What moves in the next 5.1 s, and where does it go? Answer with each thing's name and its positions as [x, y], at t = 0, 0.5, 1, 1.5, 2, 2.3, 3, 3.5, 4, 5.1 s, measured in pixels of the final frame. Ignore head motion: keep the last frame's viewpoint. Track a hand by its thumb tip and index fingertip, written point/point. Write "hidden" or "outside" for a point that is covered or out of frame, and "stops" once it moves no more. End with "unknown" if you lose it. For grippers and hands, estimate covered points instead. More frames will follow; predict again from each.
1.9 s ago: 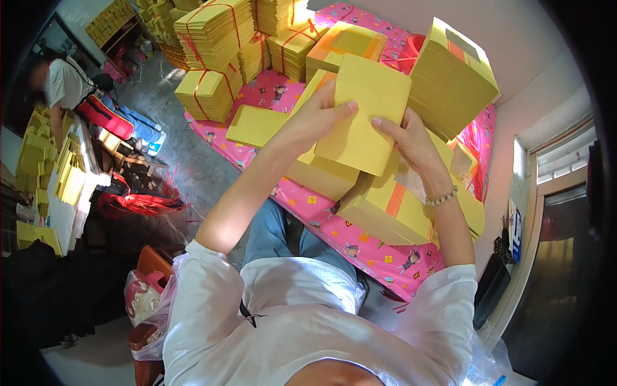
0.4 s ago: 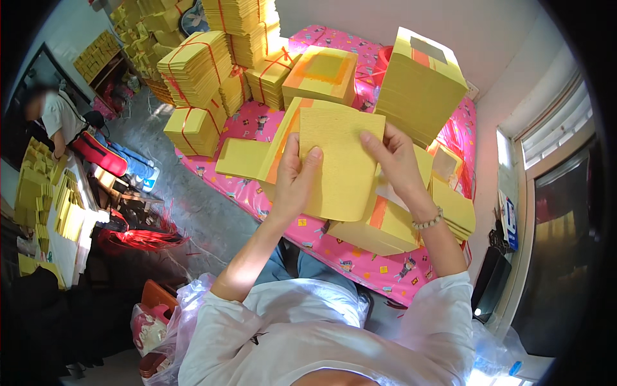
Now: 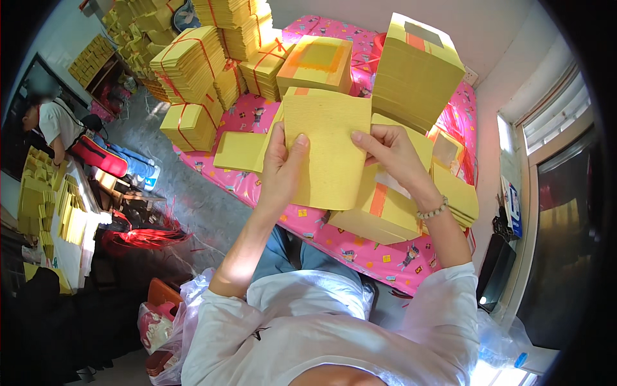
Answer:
yellow joss paper sheaf: [326, 150] [319, 149] [292, 137] [294, 166] [209, 162] [215, 167] [239, 149] [233, 150] stops
yellow joss paper sheaf: [276, 125] [276, 125] [276, 125] [276, 125] [276, 125] [276, 125] [267, 144] [272, 144] [292, 123] [316, 121]
left hand: [306, 137]/[306, 121] [296, 131]/[296, 115] [273, 128]/[273, 119] [289, 157]/[287, 143] [202, 167]/[209, 154] [207, 176]/[208, 166] [239, 152]/[237, 150] [246, 155]/[237, 142] [285, 150]/[291, 137] [306, 135]/[297, 109]
right hand: [354, 134]/[350, 142] [340, 149]/[342, 156] [335, 164]/[343, 173] [339, 119]/[348, 136] [321, 167]/[320, 149] [324, 191]/[322, 168] [325, 174]/[330, 173] [324, 171]/[331, 172] [329, 134]/[331, 117] [327, 149]/[324, 115]

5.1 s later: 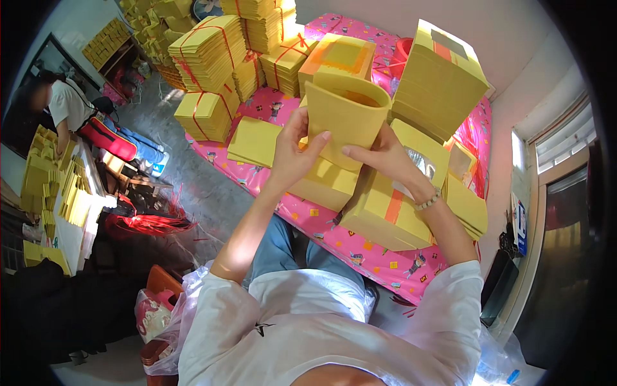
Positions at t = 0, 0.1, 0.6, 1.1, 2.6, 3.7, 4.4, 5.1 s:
yellow joss paper sheaf: [345, 122] [346, 120] [344, 118] [348, 125] [353, 129] [333, 159] [319, 154] [278, 134]
left hand: [326, 134]/[320, 107] [329, 135]/[321, 106] [333, 125]/[329, 100] [331, 110]/[336, 97] [333, 122]/[333, 105] [310, 143]/[316, 125] [299, 136]/[306, 119] [257, 125]/[260, 108]
right hand: [348, 150]/[346, 115] [350, 151]/[345, 120] [352, 132]/[354, 108] [362, 126]/[354, 118] [362, 139]/[362, 118] [364, 130]/[363, 142] [346, 158]/[350, 165] [325, 157]/[331, 165]

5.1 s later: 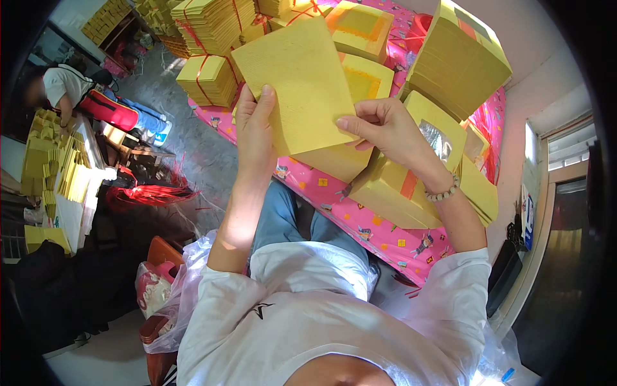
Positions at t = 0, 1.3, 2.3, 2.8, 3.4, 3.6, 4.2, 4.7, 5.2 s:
yellow joss paper sheaf: [297, 87] [262, 107] [262, 102] stops
yellow joss paper sheaf: [364, 85] [364, 85] [339, 96] [338, 95] [337, 69] [336, 73] [355, 83] [358, 84] [360, 87]
left hand: [267, 85]/[272, 68] [259, 113]/[259, 110] [297, 133]/[292, 113] [303, 141]/[293, 112] [305, 94]/[307, 85] [295, 91]/[302, 75] [326, 101]/[323, 69] [341, 86]/[336, 66] [345, 82]/[345, 63]
right hand: [342, 122]/[346, 132] [357, 160]/[368, 153] [363, 141]/[370, 142] [362, 140]/[370, 143] [378, 107]/[394, 73] [371, 106]/[386, 69] [351, 135]/[352, 82] [368, 97]/[365, 77] [373, 94]/[369, 80]

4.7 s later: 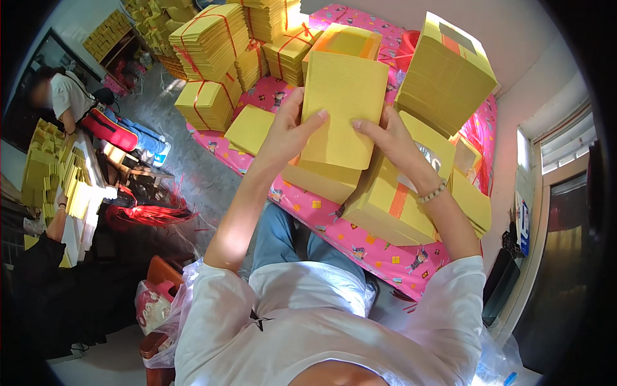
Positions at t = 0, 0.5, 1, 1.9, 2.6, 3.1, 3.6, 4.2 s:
yellow joss paper sheaf: [344, 110] [346, 113] [349, 113] [353, 121] [346, 141] [341, 142] [338, 139] [321, 131]
left hand: [328, 112]/[324, 92] [332, 108]/[333, 89] [336, 104]/[337, 86] [332, 123]/[329, 99] [326, 135]/[322, 104] [324, 130]/[325, 107] [321, 124]/[323, 106] [302, 124]/[300, 101]
right hand: [355, 122]/[352, 101] [359, 118]/[356, 104] [359, 123]/[361, 101] [367, 130]/[361, 116] [379, 111]/[373, 108] [369, 123]/[365, 131] [354, 149]/[354, 157] [345, 172]/[347, 177]

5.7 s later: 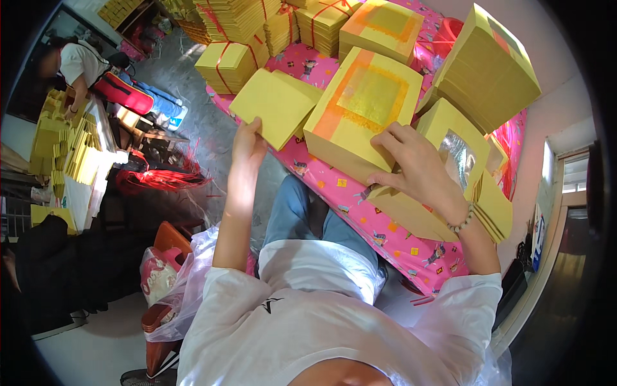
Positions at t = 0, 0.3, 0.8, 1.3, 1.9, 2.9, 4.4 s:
yellow joss paper sheaf: [267, 106] [282, 97] [286, 98] [291, 95] stops
yellow joss paper sheaf: [365, 99] [365, 99] [365, 101] [367, 96] [373, 96] [373, 75] [391, 90]
left hand: [258, 115]/[258, 105] [273, 103]/[271, 94] [274, 107]/[265, 104] [315, 130]/[313, 108] [337, 133]/[343, 107] [350, 108]/[352, 82] [374, 95]/[371, 66]
right hand: [377, 175]/[384, 147] [377, 170]/[383, 146] [380, 152]/[385, 152] [381, 145]/[389, 148] [381, 141]/[389, 144] [377, 133]/[388, 73] [395, 115]/[402, 86]

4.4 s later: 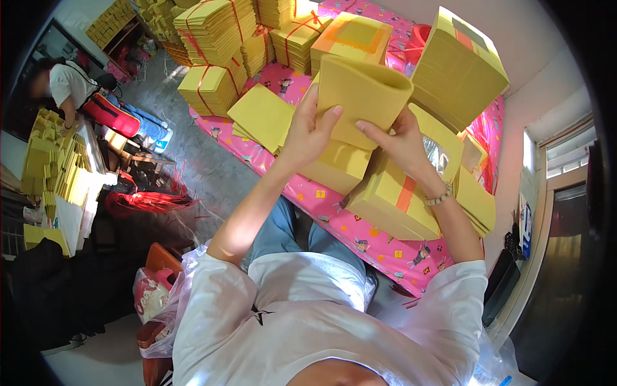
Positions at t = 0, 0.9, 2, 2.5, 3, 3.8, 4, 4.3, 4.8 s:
yellow joss paper sheaf: [359, 101] [363, 114] [371, 132] [359, 148] [344, 147] [325, 128] [314, 119] [322, 149] [313, 182]
left hand: [342, 107]/[338, 80] [349, 97]/[350, 80] [354, 123]/[351, 99] [340, 132]/[340, 111] [328, 128]/[328, 109] [305, 116]/[305, 99] [291, 112]/[288, 94] [303, 138]/[300, 116] [292, 170]/[290, 145]
right hand: [362, 124]/[369, 96] [369, 120]/[367, 105] [376, 150]/[378, 118] [392, 126]/[387, 112] [365, 148]/[361, 143] [353, 173]/[360, 175] [352, 172]/[359, 175] [359, 138]/[358, 147] [347, 146]/[347, 151]

